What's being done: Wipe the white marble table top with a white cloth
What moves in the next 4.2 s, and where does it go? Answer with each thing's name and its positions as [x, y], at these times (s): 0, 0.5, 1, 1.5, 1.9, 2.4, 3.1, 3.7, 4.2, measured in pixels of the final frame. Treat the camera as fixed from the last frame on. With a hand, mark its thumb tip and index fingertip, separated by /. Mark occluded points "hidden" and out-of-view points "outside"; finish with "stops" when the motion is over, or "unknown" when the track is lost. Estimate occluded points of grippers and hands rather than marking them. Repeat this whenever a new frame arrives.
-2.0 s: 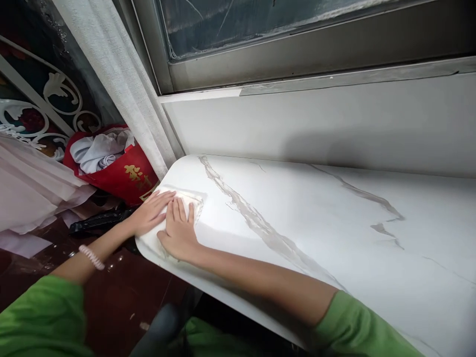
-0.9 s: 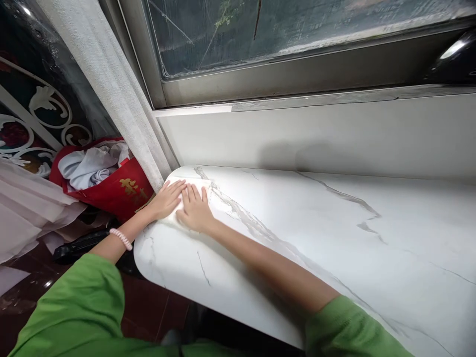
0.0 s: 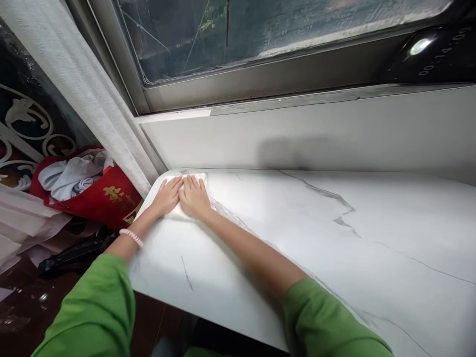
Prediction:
white folded cloth: [184, 196] [197, 194] [199, 300] [207, 194] [217, 188] [242, 280] [236, 207] [239, 190] [270, 251]
left hand: [180, 191]/[184, 181] [195, 190]/[200, 179] [193, 291]/[202, 261] [208, 187]/[211, 176] [217, 182]/[220, 172] [245, 274]/[245, 243] [236, 200]/[239, 187] [239, 182]/[241, 172] [278, 241]/[270, 218]
right hand: [182, 189]/[184, 178] [196, 188]/[200, 174] [194, 325]/[193, 256] [209, 184]/[209, 173] [220, 179]/[219, 169] [241, 271]/[236, 236] [240, 199]/[239, 184] [242, 184]/[241, 171] [268, 266]/[267, 221]

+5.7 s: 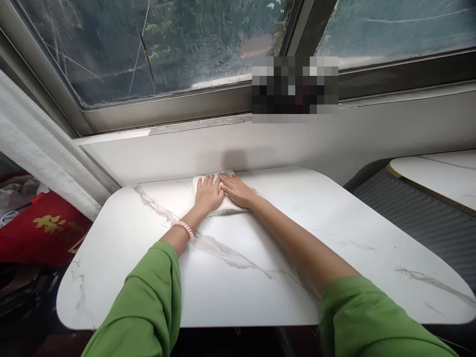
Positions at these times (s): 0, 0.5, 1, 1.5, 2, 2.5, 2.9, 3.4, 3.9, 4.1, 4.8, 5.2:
white folded cloth: [221, 194] [266, 255] [286, 263] [254, 191] [253, 187] [338, 264] [340, 253] [281, 184] [280, 185] [298, 205] [364, 230] [312, 185]
left hand: [221, 188]/[219, 178] [279, 251]/[265, 224] [300, 261]/[284, 229] [258, 185]/[254, 175] [257, 179]/[255, 171] [363, 266]/[337, 231] [356, 251]/[339, 220] [287, 177]/[283, 169] [287, 180]/[284, 170] [308, 202]/[303, 186] [387, 224]/[367, 201] [321, 177]/[312, 167]
right hand: [220, 185]/[217, 176] [275, 249]/[261, 222] [290, 254]/[278, 224] [255, 182]/[248, 174] [257, 177]/[250, 170] [349, 254]/[329, 224] [347, 242]/[329, 213] [286, 175]/[275, 167] [286, 178]/[277, 171] [306, 197]/[296, 185] [376, 217]/[354, 199] [318, 174]/[306, 168]

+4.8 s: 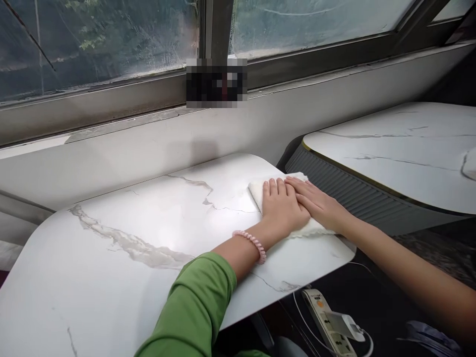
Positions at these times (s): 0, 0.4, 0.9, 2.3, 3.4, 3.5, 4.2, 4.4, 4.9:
white folded cloth: [289, 206] [250, 173] [243, 166] [234, 180] [273, 265] [269, 263] [194, 187] [194, 186] [209, 232]
left hand: [301, 198]/[287, 181] [254, 165]/[248, 157] [248, 161]/[242, 153] [237, 174]/[235, 164] [291, 270]/[277, 235] [285, 266]/[272, 232] [196, 178]/[195, 170] [197, 180]/[195, 171] [217, 229]/[211, 207]
right hand: [294, 193]/[279, 180] [252, 163]/[243, 157] [246, 159]/[238, 153] [236, 171]/[230, 163] [285, 262]/[275, 232] [279, 259]/[268, 229] [196, 175]/[192, 169] [197, 177]/[193, 170] [214, 225]/[206, 205]

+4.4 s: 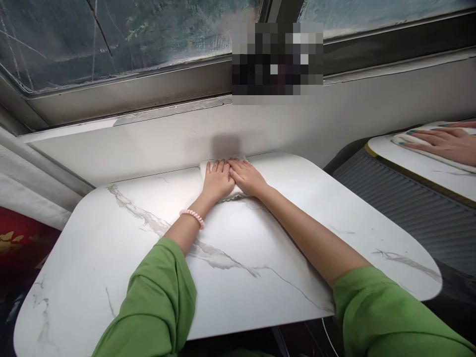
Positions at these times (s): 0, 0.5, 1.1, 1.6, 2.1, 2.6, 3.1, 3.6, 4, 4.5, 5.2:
white folded cloth: [226, 179] [241, 228] [239, 279] [211, 238] [189, 188] [191, 203] [197, 288] [178, 245] [159, 194] [161, 199] [145, 309]
left hand: [231, 173]/[229, 164] [251, 226]/[246, 203] [254, 283]/[248, 245] [219, 235]/[212, 211] [192, 181]/[191, 170] [194, 199]/[194, 184] [204, 286]/[203, 249] [182, 243]/[183, 218] [158, 189]/[161, 178] [159, 197]/[161, 183] [147, 307]/[150, 267]
right hand: [231, 170]/[226, 162] [248, 222]/[240, 200] [249, 277]/[243, 246] [214, 225]/[205, 208] [192, 176]/[189, 169] [194, 194]/[191, 181] [200, 279]/[195, 244] [182, 235]/[180, 214] [159, 185]/[159, 175] [161, 191]/[160, 180] [144, 308]/[140, 259]

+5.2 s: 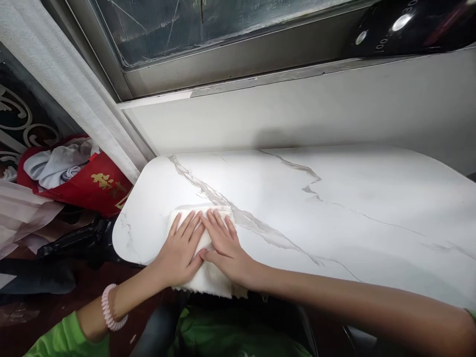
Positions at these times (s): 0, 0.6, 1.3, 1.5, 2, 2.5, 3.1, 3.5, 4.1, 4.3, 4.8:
white folded cloth: [202, 250] [183, 173] [183, 186] [179, 210] [166, 235] [165, 175] [163, 176] [152, 220] [143, 240] [148, 217] [172, 168]
left hand: [204, 249]/[208, 221] [183, 170]/[186, 160] [180, 183]/[185, 170] [176, 209]/[183, 192] [165, 234]/[171, 210] [163, 172]/[167, 162] [162, 173]/[166, 164] [151, 219]/[157, 199] [141, 239]/[147, 215] [148, 217]/[152, 199] [173, 164]/[175, 156]
right hand: [202, 249]/[198, 213] [182, 166]/[183, 155] [180, 179]/[181, 167] [173, 206]/[176, 187] [160, 230]/[163, 207] [161, 168]/[163, 158] [160, 170]/[162, 160] [147, 216]/[151, 196] [135, 237]/[137, 215] [144, 213]/[144, 196] [171, 160]/[168, 153]

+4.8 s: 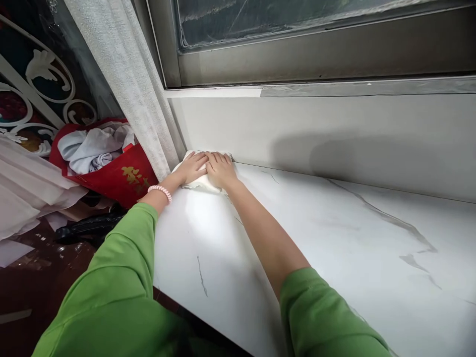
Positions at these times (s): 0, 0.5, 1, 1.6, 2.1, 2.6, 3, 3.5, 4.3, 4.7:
white folded cloth: [206, 172] [209, 186] [214, 274] [224, 213] [232, 174] [240, 204] [265, 293] [272, 229] [279, 192] [318, 313]
left hand: [209, 168]/[213, 158] [210, 185]/[214, 171] [218, 272]/[227, 239] [227, 212]/[233, 190] [235, 173]/[238, 159] [245, 204]/[248, 184] [279, 302]/[281, 258] [284, 233]/[285, 205] [288, 193]/[288, 174] [342, 324]/[340, 273]
right hand: [209, 162]/[206, 153] [210, 179]/[207, 166] [215, 267]/[209, 235] [226, 207]/[225, 188] [237, 167]/[234, 155] [246, 200]/[243, 183] [272, 296]/[263, 251] [275, 217]/[268, 198] [290, 183]/[284, 169] [336, 308]/[326, 259]

